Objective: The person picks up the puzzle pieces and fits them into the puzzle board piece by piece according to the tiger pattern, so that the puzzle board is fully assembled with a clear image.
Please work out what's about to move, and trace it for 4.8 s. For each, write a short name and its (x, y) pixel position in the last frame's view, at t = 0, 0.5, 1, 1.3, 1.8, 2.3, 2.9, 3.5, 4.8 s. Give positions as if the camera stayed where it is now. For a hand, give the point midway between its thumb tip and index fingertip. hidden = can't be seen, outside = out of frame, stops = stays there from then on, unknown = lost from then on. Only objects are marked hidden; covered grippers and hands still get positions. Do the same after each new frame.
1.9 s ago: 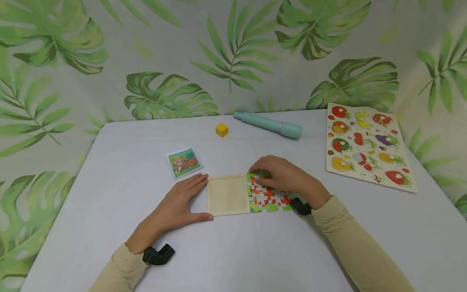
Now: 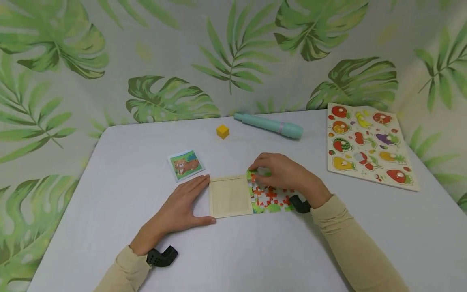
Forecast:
green and orange corner puzzle piece: (252, 176) (246, 175) (241, 175) (237, 178) (229, 184) (221, 187) (217, 189) stops
right hand: (255, 175) (249, 173) (245, 174) (240, 177) (233, 183) (226, 185) (222, 187) stops

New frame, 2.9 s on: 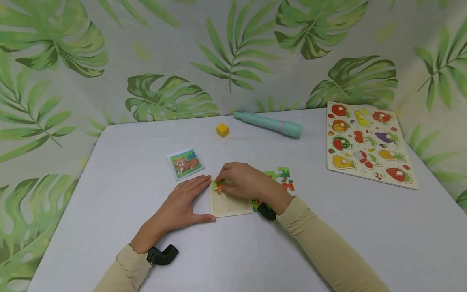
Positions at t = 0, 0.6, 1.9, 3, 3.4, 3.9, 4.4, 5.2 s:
right hand: (222, 186) (222, 187) (222, 186) (237, 181) (245, 179) (257, 175) (268, 172) (273, 173)

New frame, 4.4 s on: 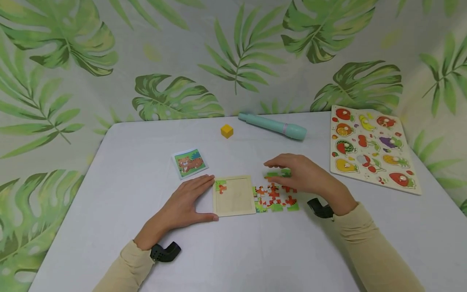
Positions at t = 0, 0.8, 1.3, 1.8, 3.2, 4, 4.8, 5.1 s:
green and orange edge puzzle piece: (271, 176) (271, 176) (272, 177) (271, 177) (258, 173) (239, 181) (232, 184) (231, 184)
right hand: (271, 173) (276, 174) (276, 176) (276, 177) (262, 174) (244, 180) (237, 184) (236, 185)

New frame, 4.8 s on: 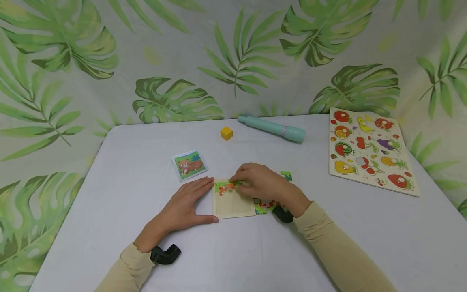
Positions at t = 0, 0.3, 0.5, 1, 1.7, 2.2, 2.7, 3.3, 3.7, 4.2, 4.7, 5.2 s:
right hand: (237, 186) (236, 187) (236, 187) (235, 188) (235, 189) (235, 189) (234, 188) (235, 187) (236, 187) (242, 187) (249, 183) (258, 177)

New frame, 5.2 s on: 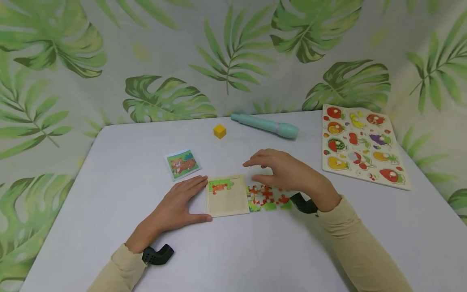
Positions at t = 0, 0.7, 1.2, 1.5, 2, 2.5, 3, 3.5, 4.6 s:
right hand: (252, 174) (265, 167) (272, 167) (274, 169) (276, 169) (281, 170) (281, 173) (281, 174) (277, 168)

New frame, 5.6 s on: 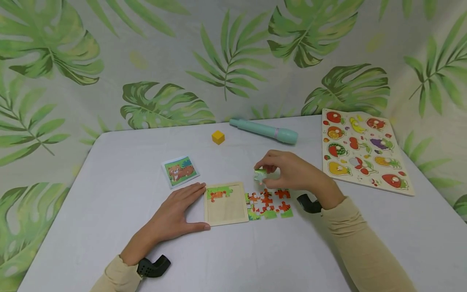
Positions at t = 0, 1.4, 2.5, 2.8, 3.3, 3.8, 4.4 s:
green and blue corner puzzle piece: (260, 174) (241, 187) (235, 192) stops
right hand: (263, 176) (244, 187) (238, 192) (238, 192) (238, 193) (244, 193) (251, 195)

